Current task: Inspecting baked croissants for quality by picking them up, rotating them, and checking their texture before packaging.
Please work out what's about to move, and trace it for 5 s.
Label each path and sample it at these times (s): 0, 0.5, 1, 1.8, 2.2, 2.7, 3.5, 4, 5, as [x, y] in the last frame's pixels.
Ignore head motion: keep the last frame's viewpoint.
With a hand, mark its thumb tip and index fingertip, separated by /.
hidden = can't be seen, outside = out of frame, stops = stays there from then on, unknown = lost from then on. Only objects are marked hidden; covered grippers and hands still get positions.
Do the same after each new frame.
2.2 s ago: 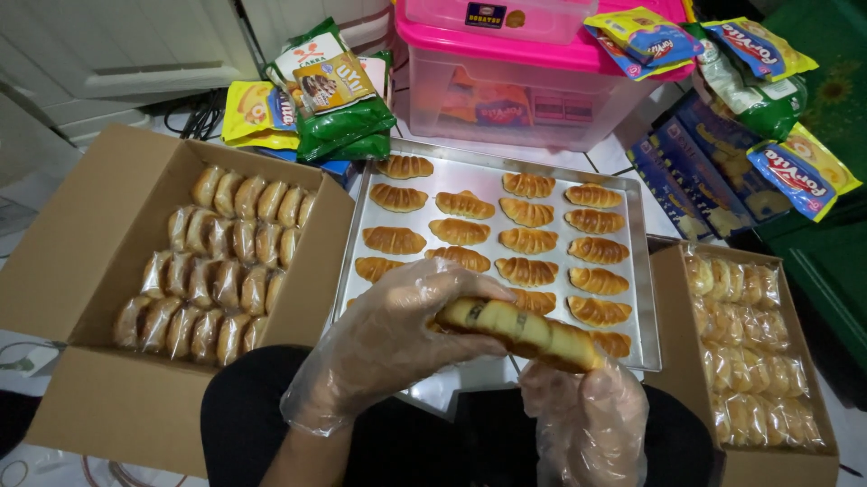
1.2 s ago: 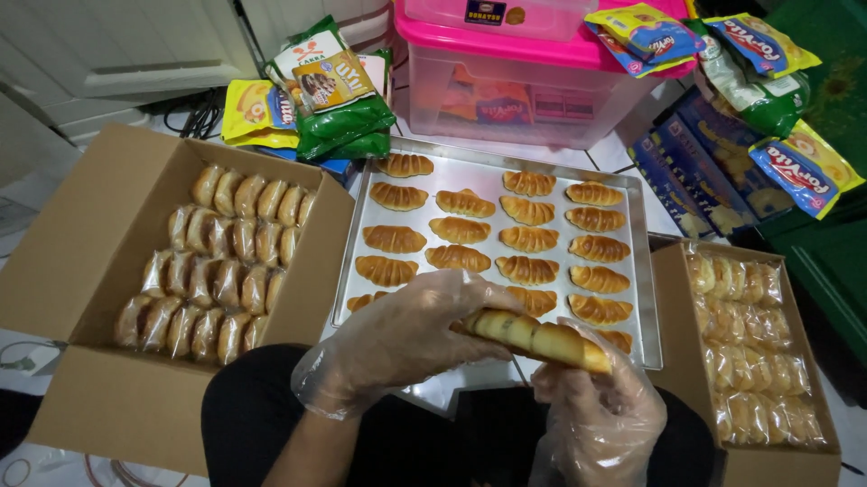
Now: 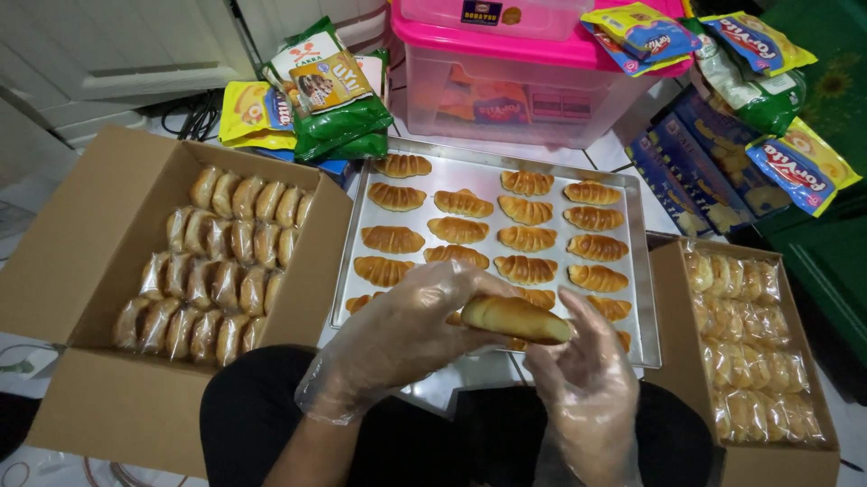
golden baked croissant: [515, 321] [525, 330] [528, 329] [507, 328] [493, 324] [491, 318] [491, 310] [490, 306] [499, 312]
left hand: [513, 347]/[507, 309] [515, 354]/[528, 312] [521, 368]/[526, 309] [524, 367]/[527, 310] [520, 361]/[518, 312] [512, 351]/[513, 305] [502, 344]/[503, 286] [492, 334]/[494, 284] [476, 329]/[478, 281]
right hand: [527, 354]/[561, 296] [529, 347]/[515, 300] [491, 353]/[488, 323] [489, 349]/[489, 325] [482, 353]/[483, 326] [482, 352]/[488, 316] [484, 348]/[489, 311] [486, 349]/[492, 314] [505, 347]/[513, 310]

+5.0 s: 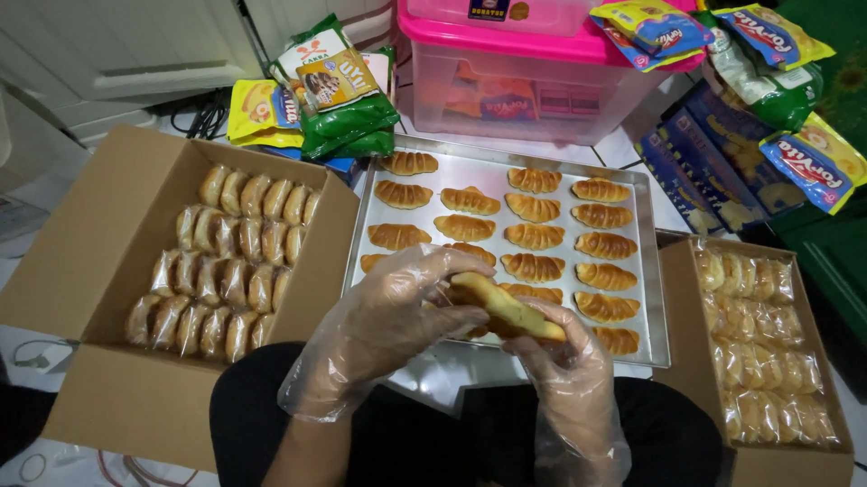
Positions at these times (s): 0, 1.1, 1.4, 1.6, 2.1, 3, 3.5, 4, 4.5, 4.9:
golden baked croissant: [507, 310] [524, 307] [524, 306] [518, 310] [496, 312] [491, 316] [489, 313] [488, 304] [488, 303] [493, 311]
left hand: [483, 326]/[485, 279] [493, 286]/[506, 240] [502, 265]/[518, 233] [503, 260]/[522, 240] [493, 256]/[524, 250] [487, 258]/[514, 266] [483, 251]/[507, 259] [460, 236]/[488, 234] [456, 238]/[478, 216] [465, 247]/[496, 224]
right hand: [512, 344]/[520, 308] [530, 369]/[552, 311] [515, 372]/[553, 320] [502, 373]/[547, 318] [471, 380]/[506, 325] [467, 363]/[474, 370] [466, 374]/[497, 326] [489, 373]/[516, 314] [529, 347]/[499, 318] [541, 336]/[509, 322]

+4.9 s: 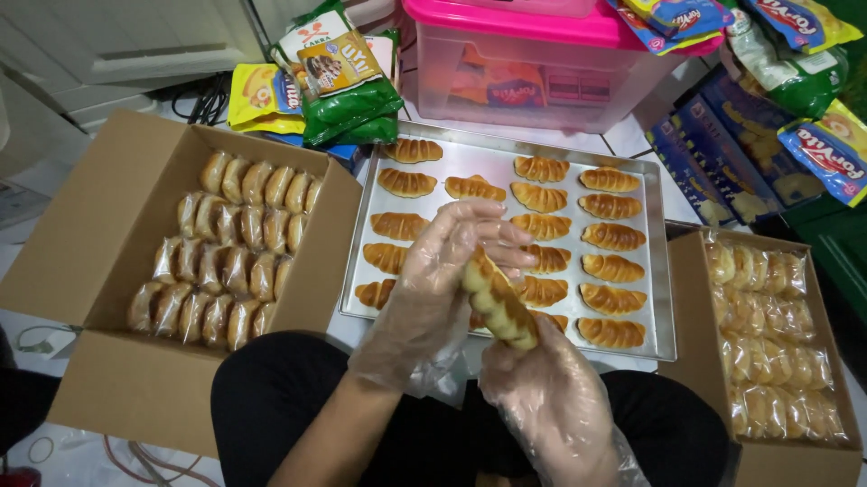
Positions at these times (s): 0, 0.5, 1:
golden baked croissant: [497, 299] [511, 293] [510, 283]
left hand: [471, 232]/[503, 210] [502, 286]/[512, 231] [508, 270]/[506, 233]
right hand: [546, 325]/[513, 311] [544, 334]/[496, 324] [564, 321]/[523, 303]

